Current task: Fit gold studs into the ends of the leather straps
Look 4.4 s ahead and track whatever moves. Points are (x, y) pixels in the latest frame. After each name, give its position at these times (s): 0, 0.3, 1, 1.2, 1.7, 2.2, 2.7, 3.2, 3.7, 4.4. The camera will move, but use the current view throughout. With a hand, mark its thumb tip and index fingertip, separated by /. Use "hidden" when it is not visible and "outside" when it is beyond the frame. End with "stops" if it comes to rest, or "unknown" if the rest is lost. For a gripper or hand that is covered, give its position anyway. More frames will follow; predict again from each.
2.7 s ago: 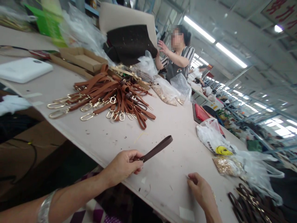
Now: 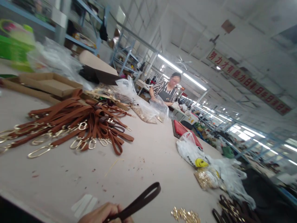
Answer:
tan leather loop strap with gold clasp: hidden hidden (114, 147) (116, 146) (119, 184) (118, 179) (106, 168) (115, 169) (121, 180) (124, 196)

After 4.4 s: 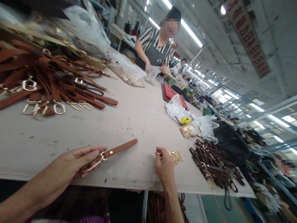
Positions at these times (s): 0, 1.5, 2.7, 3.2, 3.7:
tan leather loop strap with gold clasp: (113, 152) (119, 151) (122, 155) (122, 152) (124, 167)
left hand: (103, 150)/(107, 149) (103, 159)/(107, 163) (102, 167)/(111, 167) (106, 163)/(109, 170) (103, 180)/(109, 173)
right hand: (156, 153)/(155, 149) (116, 162)/(113, 162) (114, 165)/(119, 161) (113, 163)/(117, 163) (102, 182)/(98, 178)

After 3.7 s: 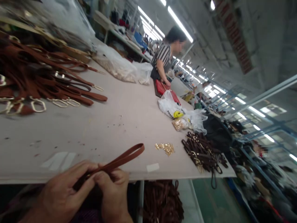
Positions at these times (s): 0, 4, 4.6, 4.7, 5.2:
small clear bag of gold studs: hidden (120, 112) (125, 113) (127, 115) (125, 118)
left hand: (95, 178)/(100, 170) (119, 111)/(118, 109) (107, 100)/(113, 105) (108, 102)/(114, 107) (111, 105)/(116, 108)
right hand: (93, 178)/(89, 175) (129, 115)/(129, 112) (125, 117)/(128, 113) (126, 118)/(129, 114) (128, 121)/(130, 117)

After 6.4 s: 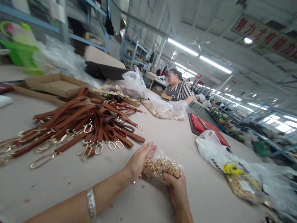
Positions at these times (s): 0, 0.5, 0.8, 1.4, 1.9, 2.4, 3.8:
small clear bag of gold studs: (161, 166) (171, 167) (170, 167) (169, 165) (171, 166) (173, 166) (174, 167)
left hand: (150, 145)/(154, 143) (161, 137)/(164, 140) (158, 136)/(162, 139) (155, 134)/(159, 137) (160, 135)/(162, 137) (163, 133)/(165, 135) (178, 143)/(173, 136)
right hand: (164, 174)/(166, 163) (172, 174)/(172, 161) (172, 174)/(172, 161) (172, 172)/(171, 160) (172, 172)/(171, 160) (173, 171)/(172, 161) (179, 170)/(176, 163)

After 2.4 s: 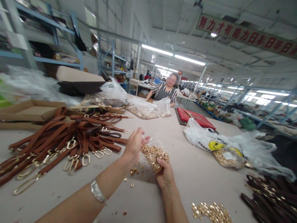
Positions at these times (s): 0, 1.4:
left hand: (141, 129)/(144, 130) (151, 133)/(148, 129)

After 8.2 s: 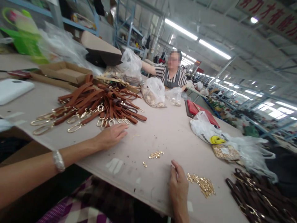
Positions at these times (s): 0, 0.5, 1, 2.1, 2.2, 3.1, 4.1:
small bunch of loose gold studs: (156, 155) (153, 154) hidden (176, 166) (179, 165) hidden (199, 175)
left hand: (126, 133)/(129, 129) (120, 137)/(122, 132) (117, 138)/(120, 134) (122, 138)/(122, 132) (122, 138)/(122, 132) (120, 138)/(122, 132) (119, 133)/(120, 131)
right hand: (173, 168)/(172, 162) (152, 156)/(157, 148) unknown

